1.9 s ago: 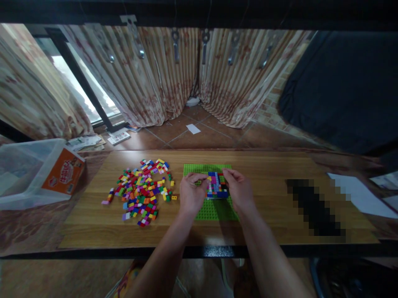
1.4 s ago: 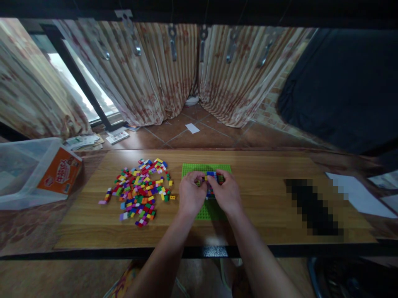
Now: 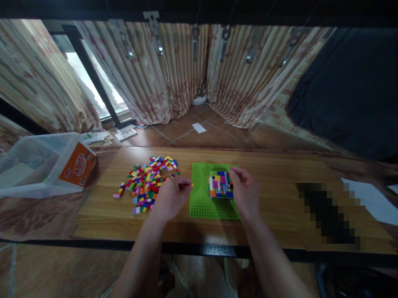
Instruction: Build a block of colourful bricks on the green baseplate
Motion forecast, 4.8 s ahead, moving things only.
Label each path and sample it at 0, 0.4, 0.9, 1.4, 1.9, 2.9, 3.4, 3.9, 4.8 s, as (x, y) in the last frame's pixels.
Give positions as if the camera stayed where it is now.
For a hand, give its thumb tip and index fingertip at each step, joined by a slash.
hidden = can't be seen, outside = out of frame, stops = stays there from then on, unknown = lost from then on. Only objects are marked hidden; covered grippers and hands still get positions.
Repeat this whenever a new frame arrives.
small yellow brick: (192, 185) (199, 186) (205, 185) (199, 187) (184, 196) stops
small green brick: hidden hidden hidden (177, 195) (176, 196) (202, 181) (208, 181) (211, 179) (213, 176)
left hand: (190, 187)/(193, 188) (198, 187)/(202, 190) (203, 181)/(203, 191) (166, 179)/(171, 181) (168, 197)/(180, 191) (204, 184)/(209, 178) (212, 181)/(216, 176) (210, 181)/(214, 174) (213, 175)/(211, 174)
right hand: (231, 171)/(229, 169) (224, 176)/(220, 174) (206, 188)/(202, 186) (202, 190)/(199, 191) (187, 199)/(186, 201) (223, 180)/(219, 181) (236, 178)/(230, 179) (235, 179)/(230, 180) (230, 182)/(230, 177)

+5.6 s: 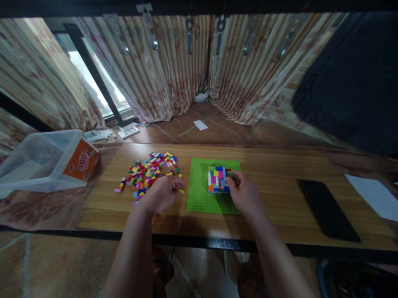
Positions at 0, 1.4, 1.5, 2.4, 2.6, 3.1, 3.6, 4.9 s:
left hand: (177, 193)/(186, 190) (207, 174)/(210, 175) (207, 174)/(211, 174) (207, 170)/(211, 173) (210, 170)/(210, 171) (210, 170)/(210, 170) (188, 169)/(193, 170) (174, 162)/(174, 155)

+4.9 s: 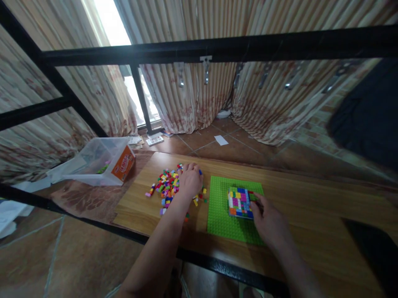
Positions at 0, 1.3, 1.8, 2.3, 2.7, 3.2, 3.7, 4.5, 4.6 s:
small dark blue brick: (200, 172) (224, 200) (230, 199) (234, 197) (234, 197) (234, 197) hidden hidden hidden
small red brick: hidden hidden hidden hidden hidden (204, 187) (203, 190) (201, 196) (201, 196)
left hand: (200, 175)/(201, 168) (231, 199)/(234, 199) (233, 198)/(234, 197) (233, 198)/(233, 198) (234, 199)/(234, 198) (232, 194)/(232, 196) (226, 187)/(225, 190) (194, 197)/(202, 196) (196, 198)/(204, 198)
right hand: (253, 202)/(253, 195) (254, 201)/(252, 193) (252, 199)/(253, 193) (242, 195)/(254, 191) (242, 195)/(253, 192) (241, 194)/(253, 192) (251, 193)/(250, 193) (248, 197)/(252, 195) (248, 197)/(252, 195)

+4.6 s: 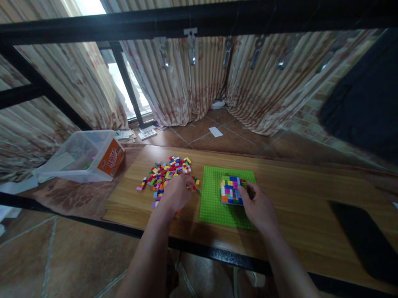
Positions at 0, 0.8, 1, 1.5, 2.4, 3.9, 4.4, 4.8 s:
small red brick: (193, 188) (200, 181) (214, 185) (220, 186) (222, 183) hidden hidden hidden
left hand: (189, 190)/(197, 189) (201, 185)/(204, 186) (215, 187)/(217, 189) (221, 186)/(227, 189) (223, 181)/(223, 186) unknown

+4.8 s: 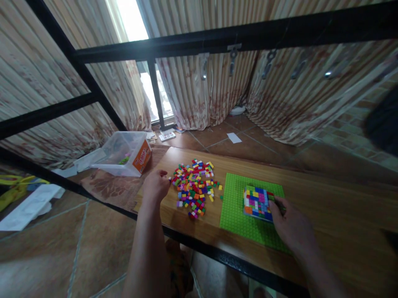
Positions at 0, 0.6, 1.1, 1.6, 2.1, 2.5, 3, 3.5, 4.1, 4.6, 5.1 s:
light blue brick: hidden hidden (207, 183) (266, 200) (280, 203) (280, 204) (280, 203) (273, 202) stops
left hand: (166, 177)/(169, 176) (183, 197)/(179, 197) (205, 187)/(206, 190) (251, 204)/(259, 201) (259, 204)/(269, 200) (258, 205)/(266, 198) (254, 202)/(260, 190) (252, 201)/(260, 190) (252, 201)/(261, 191) (258, 205)/(261, 190) (258, 205)/(261, 191)
right hand: (270, 201)/(271, 200) (270, 201)/(272, 200) (270, 201)/(271, 197) (270, 200)/(270, 196) (271, 200)/(270, 195) (271, 200)/(270, 195) (269, 196)/(269, 196) (262, 196)/(267, 196) (262, 195)/(268, 195) (262, 196)/(266, 195) (265, 198)/(267, 196)

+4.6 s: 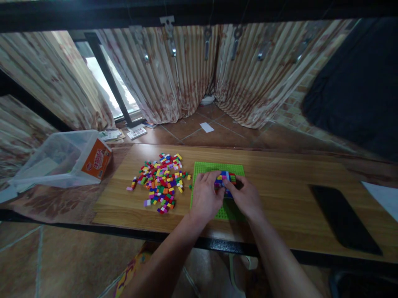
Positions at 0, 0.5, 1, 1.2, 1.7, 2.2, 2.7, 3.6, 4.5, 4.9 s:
left hand: (221, 188)/(223, 174) (221, 188)/(223, 174) (221, 187)/(222, 175) (220, 187)/(223, 175) (220, 187)/(223, 175) (218, 187)/(223, 174) (220, 182)/(214, 170) (217, 193)/(214, 170) (217, 190)/(221, 180) (207, 185)/(212, 177)
right hand: (225, 179)/(230, 177) (228, 180)/(231, 177) (228, 178)/(231, 178) (227, 178)/(231, 178) (225, 179)/(230, 178) (227, 178)/(230, 178) (240, 174)/(231, 183) (240, 189)/(230, 171) (247, 192)/(240, 183) (240, 188)/(236, 180)

